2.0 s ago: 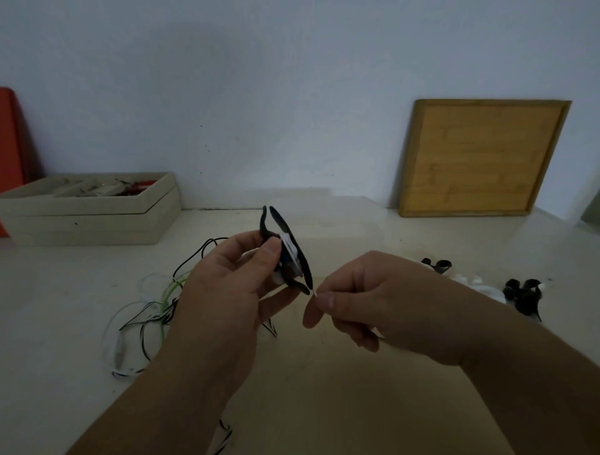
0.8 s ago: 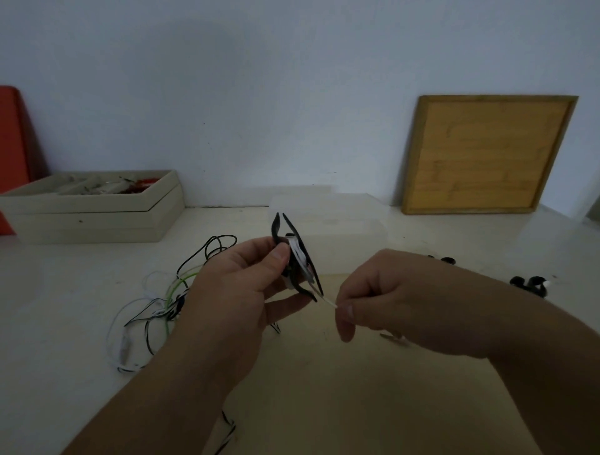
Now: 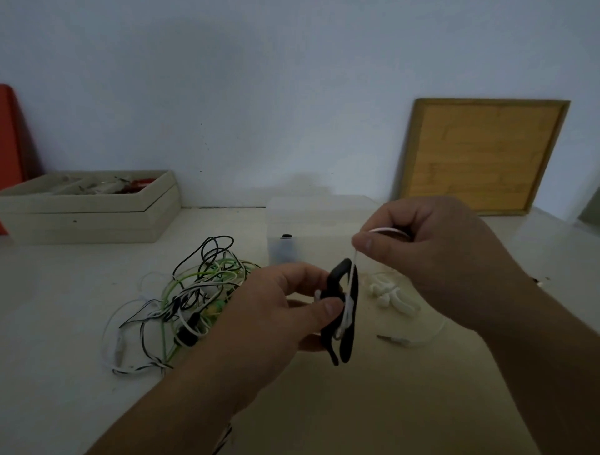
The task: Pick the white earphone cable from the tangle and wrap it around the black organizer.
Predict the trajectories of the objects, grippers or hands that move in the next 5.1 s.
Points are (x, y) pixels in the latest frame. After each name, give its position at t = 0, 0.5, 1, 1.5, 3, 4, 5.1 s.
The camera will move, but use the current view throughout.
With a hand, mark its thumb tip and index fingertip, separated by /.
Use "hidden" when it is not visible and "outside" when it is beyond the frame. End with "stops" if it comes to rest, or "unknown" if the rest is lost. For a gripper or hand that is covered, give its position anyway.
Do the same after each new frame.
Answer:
black cable organizer: (340, 310) (334, 276) (300, 257) (309, 273) (300, 262) (339, 330) (294, 251)
white earphone cable: (347, 311) (339, 280) (303, 257) (317, 276) (304, 263) (346, 328) (294, 246)
left hand: (336, 301)/(347, 296) (328, 275)/(336, 264) (291, 251)/(302, 245) (311, 269)/(316, 260) (298, 261)/(304, 254) (341, 317)/(354, 313) (277, 240)/(301, 232)
right hand: (348, 235)/(361, 255) (327, 258)/(342, 294) (312, 300)/(313, 332) (316, 284)/(318, 310) (318, 295)/(323, 317) (385, 206)/(377, 205) (314, 283)/(312, 311)

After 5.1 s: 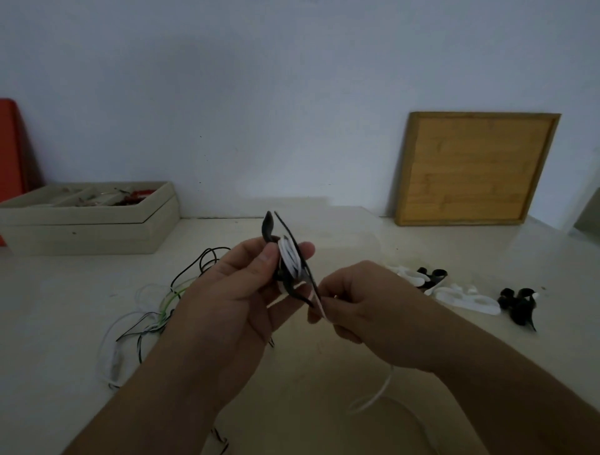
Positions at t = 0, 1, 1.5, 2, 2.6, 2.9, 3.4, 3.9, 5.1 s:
black cable organizer: (291, 265) (308, 287) (341, 327) (341, 301) (288, 269) (313, 294) (344, 315) (286, 266) (306, 285)
white earphone cable: (291, 259) (314, 289) (347, 324) (345, 299) (294, 269) (320, 296) (351, 314) (288, 262) (305, 279)
left hand: (274, 254)/(298, 246) (308, 283)/(314, 269) (340, 313)/(355, 306) (344, 284)/(348, 278) (285, 261)/(289, 256) (323, 286)/(324, 272) (340, 305)/(358, 293) (274, 256)/(279, 253) (320, 299)/(314, 270)
right hand: (311, 296)/(309, 324) (328, 273)/(331, 302) (345, 240)/(351, 270) (334, 249)/(348, 290) (309, 296)/(309, 332) (319, 281)/(324, 305) (343, 238)/(350, 264) (303, 310)/(298, 340) (338, 272)/(327, 271)

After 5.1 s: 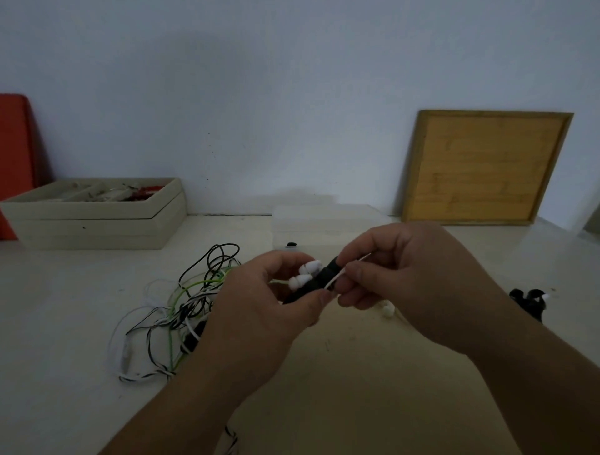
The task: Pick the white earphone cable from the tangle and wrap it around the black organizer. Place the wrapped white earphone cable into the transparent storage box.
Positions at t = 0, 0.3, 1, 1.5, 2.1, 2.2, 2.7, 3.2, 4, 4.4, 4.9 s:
black cable organizer: (315, 282) (309, 292) (312, 287) (330, 295) (330, 296) (331, 293) (334, 291) (308, 283) (335, 231) (341, 234) (334, 251)
white earphone cable: (314, 276) (321, 279) (322, 278) (326, 282) (330, 284) (331, 281) (338, 280) (306, 288) (329, 236) (336, 239) (328, 246)
left hand: (329, 297)/(323, 267) (332, 300)/(326, 271) (331, 300)/(323, 268) (331, 292)/(340, 272) (329, 293)/(329, 254) (329, 294)/(330, 253) (334, 293)/(341, 257) (299, 280)/(301, 266) (330, 219)/(327, 216) (348, 217)/(332, 226) (338, 232)/(313, 239)
right hand: (347, 270)/(337, 269) (342, 271)/(331, 270) (349, 265)/(340, 261) (331, 262)/(329, 265) (326, 258)/(331, 265) (329, 254)/(334, 261) (339, 245)/(346, 260) (376, 240)/(367, 239) (373, 250)/(385, 187) (376, 254)/(393, 186) (375, 250)/(382, 196)

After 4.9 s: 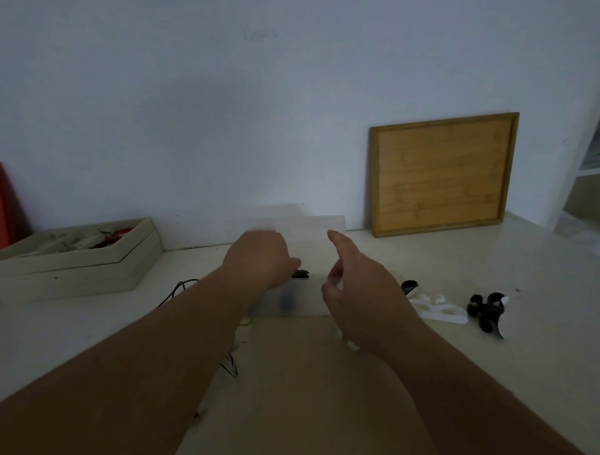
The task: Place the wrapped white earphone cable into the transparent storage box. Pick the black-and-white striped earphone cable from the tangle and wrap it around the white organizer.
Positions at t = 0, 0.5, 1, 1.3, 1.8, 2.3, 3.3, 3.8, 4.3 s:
white earphone cable: (290, 271) (283, 279) (278, 287) stops
black-and-white striped earphone cable: (230, 366) (230, 366) (230, 366) (230, 366) (233, 363) (242, 320) (302, 360) (271, 402) (295, 370)
tangle of earphone cables: (180, 289) (180, 289) (180, 289) (180, 289) (190, 371) (170, 389) (183, 388) (163, 388) (172, 379)
left hand: (298, 256)/(273, 265) (326, 284)/(286, 289) (220, 249)/(239, 250) (208, 293)/(214, 280) (216, 314)/(213, 311) (236, 320)/(230, 303) (211, 361)/(222, 323) (220, 367)/(229, 297) (200, 340)/(176, 337)
right hand: (325, 273)/(326, 219) (321, 277)/(314, 255) (318, 274)/(309, 263) (285, 306)/(276, 254) (208, 383)/(215, 362) (228, 331)/(237, 350) (326, 340)/(329, 340) (226, 328)/(232, 297) (286, 254)/(281, 262)

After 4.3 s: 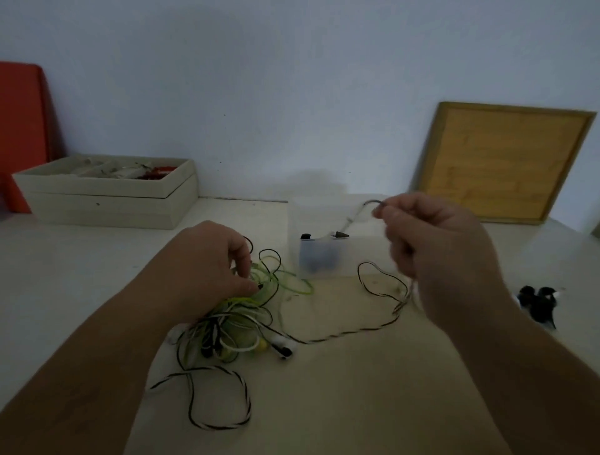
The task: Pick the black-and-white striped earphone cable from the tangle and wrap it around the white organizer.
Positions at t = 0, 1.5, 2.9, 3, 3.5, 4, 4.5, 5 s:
black-and-white striped earphone cable: (383, 324) (453, 313) (412, 320) (401, 318) (394, 307) (390, 287) (413, 274) (419, 292)
tangle of earphone cables: (234, 317) (252, 311) (241, 294) (243, 295) (252, 284) (281, 296) (295, 279) (297, 280)
left hand: (262, 285)/(244, 278) (286, 290)/(271, 288) (271, 261)/(269, 269) (275, 263)/(274, 269) (242, 219)/(247, 258) (285, 234)/(282, 185) (282, 274)/(273, 286) (266, 268)/(266, 267)
right hand: (378, 211)/(375, 218) (467, 215)/(487, 242) (407, 289)/(429, 288) (382, 255)/(384, 236) (366, 229)/(350, 251) (385, 210)/(356, 241) (430, 178)/(436, 212) (400, 239)/(389, 231)

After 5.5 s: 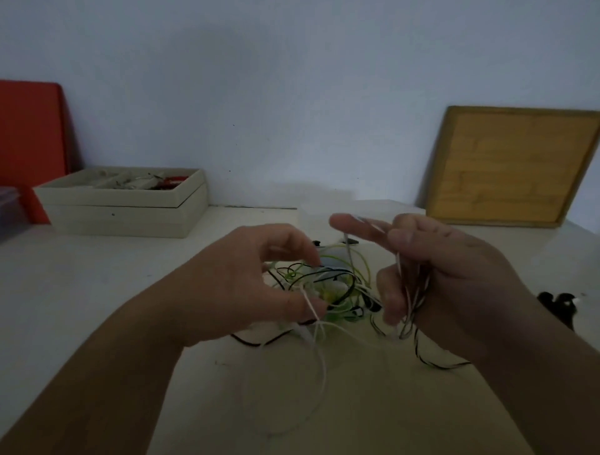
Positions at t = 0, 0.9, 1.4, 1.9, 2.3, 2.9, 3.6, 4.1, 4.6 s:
black-and-white striped earphone cable: (415, 300) (426, 295) (423, 298) (405, 294) (427, 299) (443, 298) (457, 296) (446, 298) (461, 304)
tangle of earphone cables: (323, 291) (332, 310) (333, 306) (338, 309) (321, 309) (334, 303) (308, 274) (328, 290) (317, 285)
left hand: (327, 310)/(325, 269) (347, 333)/(366, 296) (356, 314)/(359, 287) (350, 276)/(346, 283) (313, 285)/(322, 277) (357, 296)/(345, 273) (207, 210)/(212, 218) (325, 318)/(358, 272) (335, 259)/(315, 280)
right hand: (390, 233)/(415, 254) (412, 208)/(419, 227) (412, 204)/(408, 218) (354, 282)/(381, 288) (394, 226)/(422, 238) (465, 198)/(492, 218) (486, 191)/(499, 200) (431, 216)/(451, 224) (471, 179)/(484, 197)

